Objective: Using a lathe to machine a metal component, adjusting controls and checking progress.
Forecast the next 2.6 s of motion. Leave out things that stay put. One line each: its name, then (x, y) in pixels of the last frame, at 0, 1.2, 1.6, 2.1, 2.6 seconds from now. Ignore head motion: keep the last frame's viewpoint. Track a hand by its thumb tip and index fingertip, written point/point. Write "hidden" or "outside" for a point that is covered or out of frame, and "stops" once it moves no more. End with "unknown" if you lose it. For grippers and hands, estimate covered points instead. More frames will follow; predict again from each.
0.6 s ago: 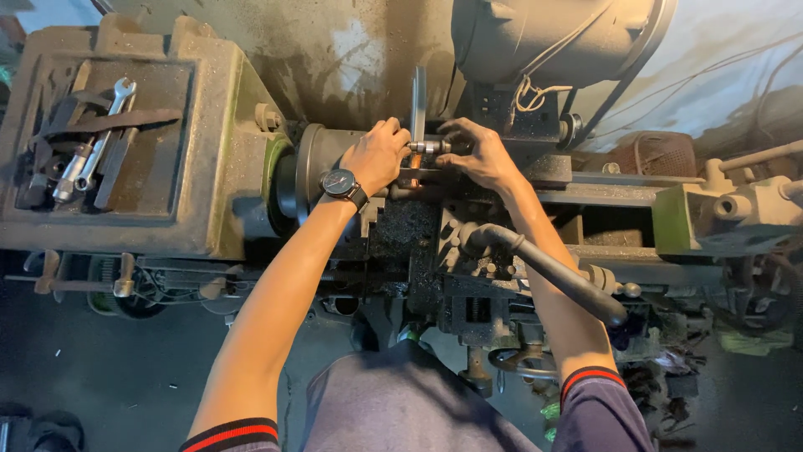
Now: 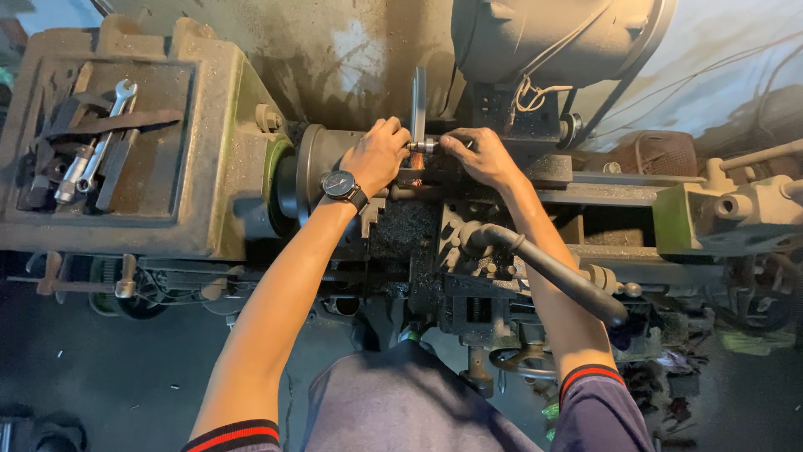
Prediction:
right hand: (443, 143)/(444, 139) (441, 144)/(442, 140) (438, 160)/(442, 133) (441, 150)/(444, 132) (435, 161)/(441, 142)

